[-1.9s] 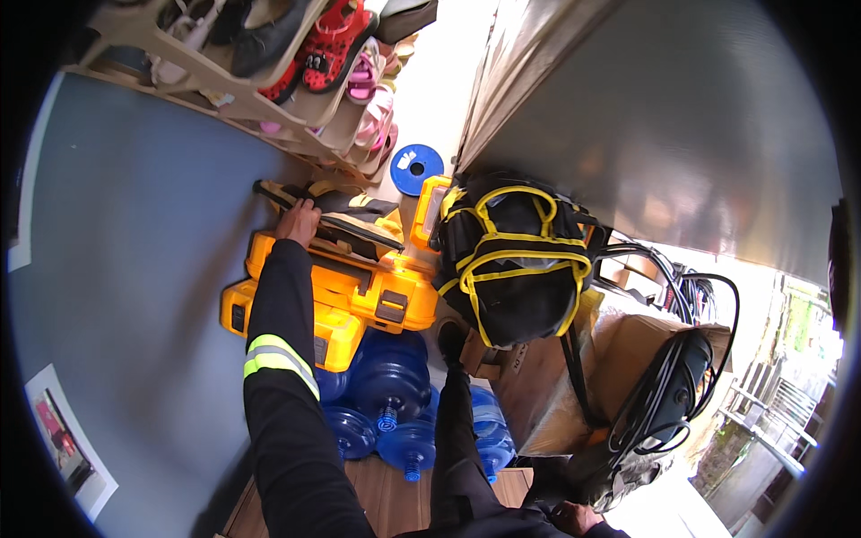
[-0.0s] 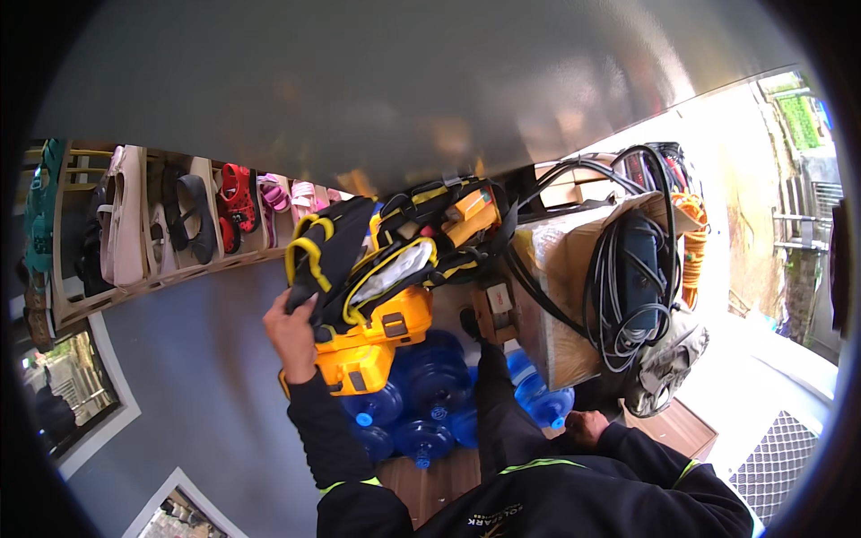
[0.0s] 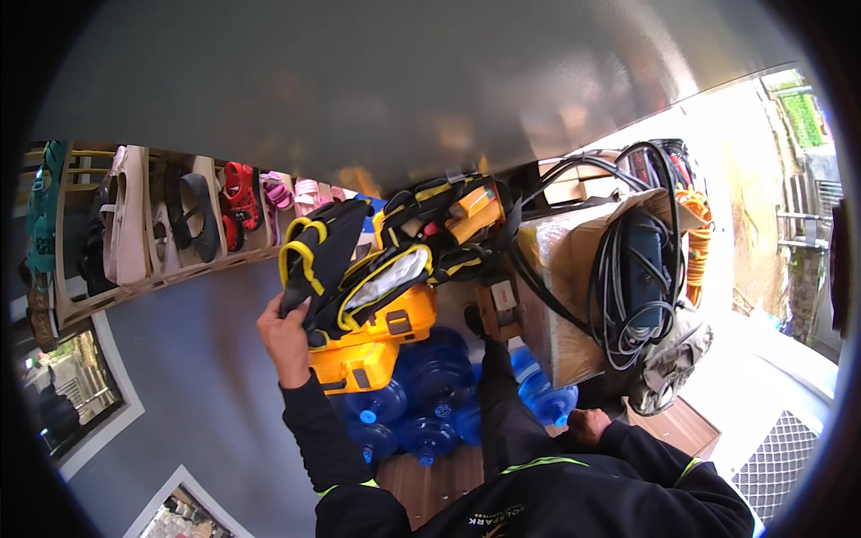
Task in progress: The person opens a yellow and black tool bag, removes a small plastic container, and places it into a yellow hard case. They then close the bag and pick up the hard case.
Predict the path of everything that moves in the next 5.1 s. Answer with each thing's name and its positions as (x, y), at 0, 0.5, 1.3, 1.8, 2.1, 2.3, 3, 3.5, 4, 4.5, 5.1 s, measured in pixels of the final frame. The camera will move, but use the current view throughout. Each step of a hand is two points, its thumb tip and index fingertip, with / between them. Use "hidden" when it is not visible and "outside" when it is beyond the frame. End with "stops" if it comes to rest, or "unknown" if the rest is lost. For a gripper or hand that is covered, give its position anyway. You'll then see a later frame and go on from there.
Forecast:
black tool pouch with yellow piping: (347, 266) (290, 295) (318, 279) (315, 264) (315, 264) (315, 264) (315, 264) (315, 264) (315, 264) hidden hidden
black and yellow open tool bag: (451, 225) (451, 225) (451, 225) (451, 225) (470, 220) (458, 224) (452, 220) (460, 212) (349, 288) (317, 274) (328, 272)
left hand: (306, 298)/(298, 288) (272, 309)/(264, 302) (319, 298)/(313, 285) (446, 275)/(424, 248) (456, 263)/(456, 245) (456, 264)/(454, 255) (449, 231)/(449, 198) (458, 229)/(459, 216) (309, 298)/(311, 288) (301, 300)/(303, 293) (344, 285)/(329, 271)
right hand: (569, 428)/(569, 424) (578, 419)/(578, 416) (568, 437)/(570, 434) (560, 432)/(559, 428) (559, 434)/(558, 429) (553, 437)/(551, 432) (553, 435)/(552, 432) (567, 429)/(567, 424) (568, 425)/(570, 423) (574, 432)/(573, 428) (547, 426)/(545, 422)

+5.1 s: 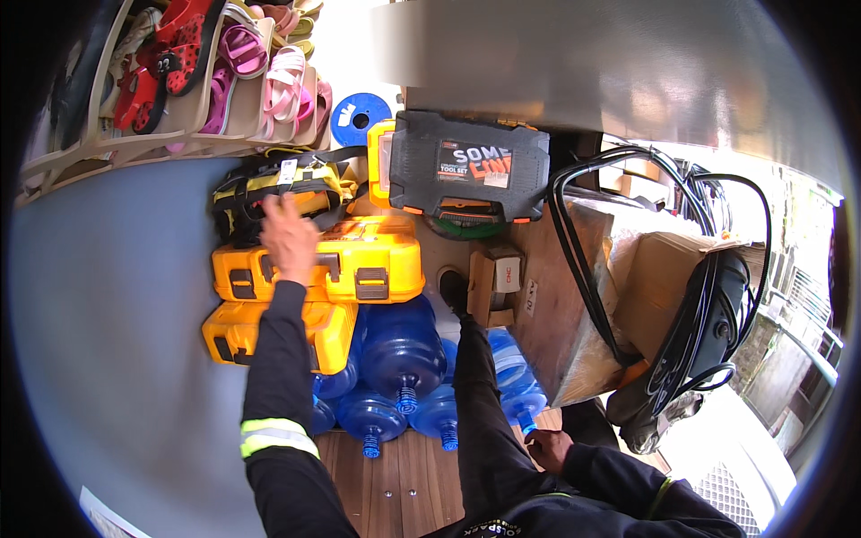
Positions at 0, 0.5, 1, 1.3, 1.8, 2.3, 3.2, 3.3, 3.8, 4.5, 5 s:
yellow INGCO hard case: (276, 336) (276, 336) (276, 336) (276, 336) (279, 335) (305, 468) (718, 493) (725, 493) (726, 492) (750, 438) (721, 402)
left hand: (303, 220)/(286, 196) (486, 199)/(472, 196) (474, 231)/(458, 225) (330, 332)/(316, 344) (277, 337)/(280, 340) (304, 479)/(306, 481) outside outside (674, 530)/(683, 527) (693, 475)/(704, 473) (673, 451)/(676, 454)
right hand: (529, 449)/(527, 444) (541, 452)/(541, 447) (544, 453)/(543, 448) (550, 451)/(550, 446) (568, 433)/(567, 429) (548, 437)/(547, 422) unknown

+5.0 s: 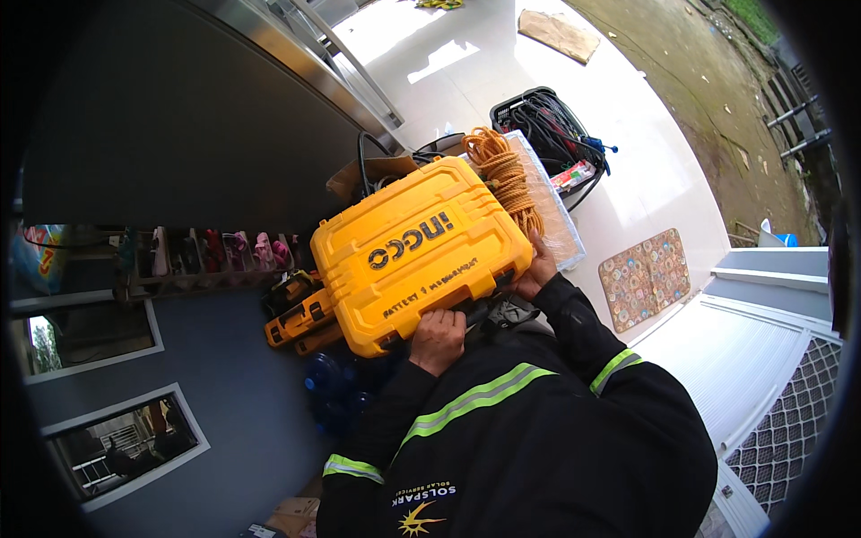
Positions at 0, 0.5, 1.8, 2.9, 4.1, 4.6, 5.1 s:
yellow INGCO hard case: (420, 252) (415, 247) (442, 251) (440, 256) (435, 259) (430, 257) (442, 271)
left hand: (458, 327)/(455, 326) (447, 331)/(438, 324) (424, 337)/(422, 323) (418, 339)/(417, 342) (399, 343)/(398, 339) (388, 347)/(349, 325) (369, 340)/(340, 307)
right hand: (535, 229)/(495, 233) (517, 233)/(498, 232) (543, 244)/(525, 249) (545, 262)/(519, 257) (536, 271)/(513, 278) (535, 248)/(507, 248) (534, 264)/(511, 262)

